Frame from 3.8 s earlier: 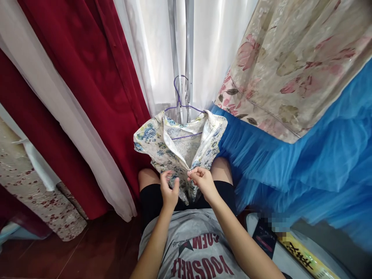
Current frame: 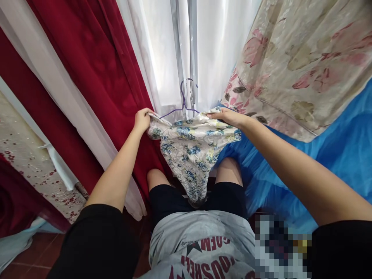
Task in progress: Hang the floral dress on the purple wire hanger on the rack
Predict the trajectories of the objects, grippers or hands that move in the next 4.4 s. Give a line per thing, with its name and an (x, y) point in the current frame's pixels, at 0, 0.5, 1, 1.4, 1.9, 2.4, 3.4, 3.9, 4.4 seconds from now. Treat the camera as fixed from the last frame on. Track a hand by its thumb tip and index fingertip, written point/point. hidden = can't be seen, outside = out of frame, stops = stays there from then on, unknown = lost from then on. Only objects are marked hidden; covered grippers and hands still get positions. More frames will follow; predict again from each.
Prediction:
white dress with blue floral print: (192, 153) (192, 156) (181, 158) (139, 191) (181, 165) (193, 152) (194, 161) (194, 160) (202, 155)
purple wire hanger: (185, 112) (182, 116) (147, 113) (131, 151) (194, 126) (197, 106) (198, 120) stops
left hand: (150, 119)/(155, 115) (161, 111)/(156, 121) (148, 107)/(145, 123) (156, 105)/(163, 127) (218, 120)/(219, 122) unknown
right hand: (205, 118)/(206, 120) (235, 126)/(229, 137) (204, 131)/(208, 143) (204, 151)/(205, 150) (228, 143)/(234, 130) (231, 126)/(240, 114) (216, 191)/(217, 192) (195, 176)/(198, 182) (200, 179)/(203, 186)

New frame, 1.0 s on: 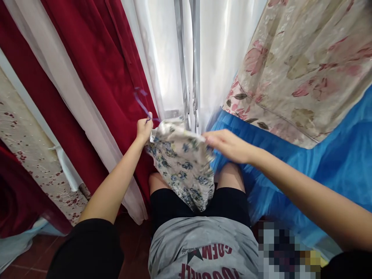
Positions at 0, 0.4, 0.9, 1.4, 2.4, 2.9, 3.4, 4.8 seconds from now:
white dress with blue floral print: (183, 161) (143, 192) (184, 168) (195, 156) (196, 165) (197, 164) (204, 159) (202, 160)
purple wire hanger: (152, 118) (138, 154) (197, 130) (200, 111) (200, 125) stops
left hand: (152, 112)/(149, 127) (161, 110)/(167, 131) (220, 125)/(221, 127) unknown
right hand: (206, 136)/(210, 148) (206, 155)/(207, 154) (230, 147)/(236, 135) (232, 131)/(241, 119) (217, 194)/(218, 196) (197, 179)/(200, 186) (202, 182)/(204, 190) (202, 128)/(208, 134)

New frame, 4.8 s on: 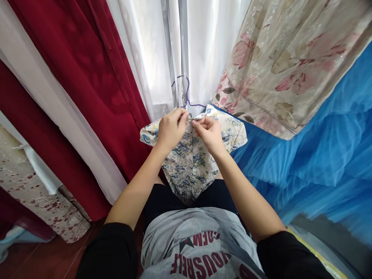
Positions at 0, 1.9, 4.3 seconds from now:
white dress with blue floral print: (191, 155) (198, 182) (189, 156)
left hand: (188, 112)/(190, 117) (177, 179)/(171, 179) (138, 130)/(145, 132)
right hand: (191, 122)/(197, 128) (208, 176)/(211, 176) (231, 122)/(222, 123)

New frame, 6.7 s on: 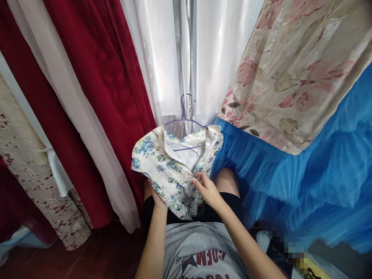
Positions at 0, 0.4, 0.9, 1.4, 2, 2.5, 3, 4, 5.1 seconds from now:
white dress with blue floral print: (177, 167) (180, 165) (184, 163) (183, 162) (186, 168) (183, 166) (196, 167) (215, 198) (230, 166)
left hand: (158, 176)/(169, 171) (175, 182)/(172, 177) (192, 189)/(190, 182) (197, 191)/(199, 192) (181, 137)/(184, 132) (144, 119)/(147, 122) unknown
right hand: (193, 180)/(194, 179) (191, 176)/(195, 182) (187, 181)/(191, 189) (184, 133)/(187, 140) (188, 133)/(191, 139) (183, 156)/(186, 159) (199, 167)/(202, 171) (214, 196)/(212, 195) (231, 144)/(232, 140)

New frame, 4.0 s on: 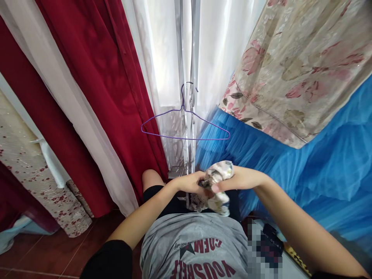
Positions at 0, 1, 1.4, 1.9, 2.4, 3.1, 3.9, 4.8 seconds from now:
white dress with blue floral print: (214, 190) (231, 158) (209, 160) (192, 159) (187, 151) (188, 158) (186, 157) (148, 190)
purple wire hanger: (185, 124) (185, 124) (185, 124) (185, 124) (185, 124) (183, 117) (184, 115) (143, 157)
left hand: (213, 196)/(219, 185) (226, 188)/(219, 186) (188, 182)/(187, 177) (159, 162)/(162, 162) (143, 119)/(151, 118) (165, 111)/(161, 120) (171, 115)/(167, 118) (160, 120)/(165, 132)
right hand: (214, 188)/(212, 187) (234, 136)/(234, 131) (226, 120)/(228, 120) (202, 119)/(204, 118) (204, 117)/(204, 118) (223, 126)/(223, 137) (220, 126)/(223, 131) (196, 163)/(189, 140)

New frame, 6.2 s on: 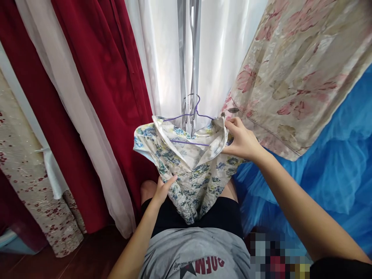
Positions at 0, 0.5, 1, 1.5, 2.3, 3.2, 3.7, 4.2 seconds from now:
white dress with blue floral print: (189, 167) (191, 172) (191, 169) (196, 164) (195, 164) (197, 161) (212, 171) (210, 198)
purple wire hanger: (193, 126) (194, 134) stops
left hand: (176, 177)/(172, 168) (179, 195)/(177, 190) (177, 195)/(172, 189) (200, 191)/(198, 192) (195, 188)/(196, 187) (147, 127)/(151, 131) (185, 161)/(184, 163) (219, 173)/(219, 177)
right hand: (214, 148)/(217, 125) (214, 177)/(214, 175) (201, 186)/(206, 196) (199, 189)/(201, 197) (200, 132)/(200, 138) (198, 163)/(201, 168) (234, 175)/(235, 181) (219, 179)/(201, 189)

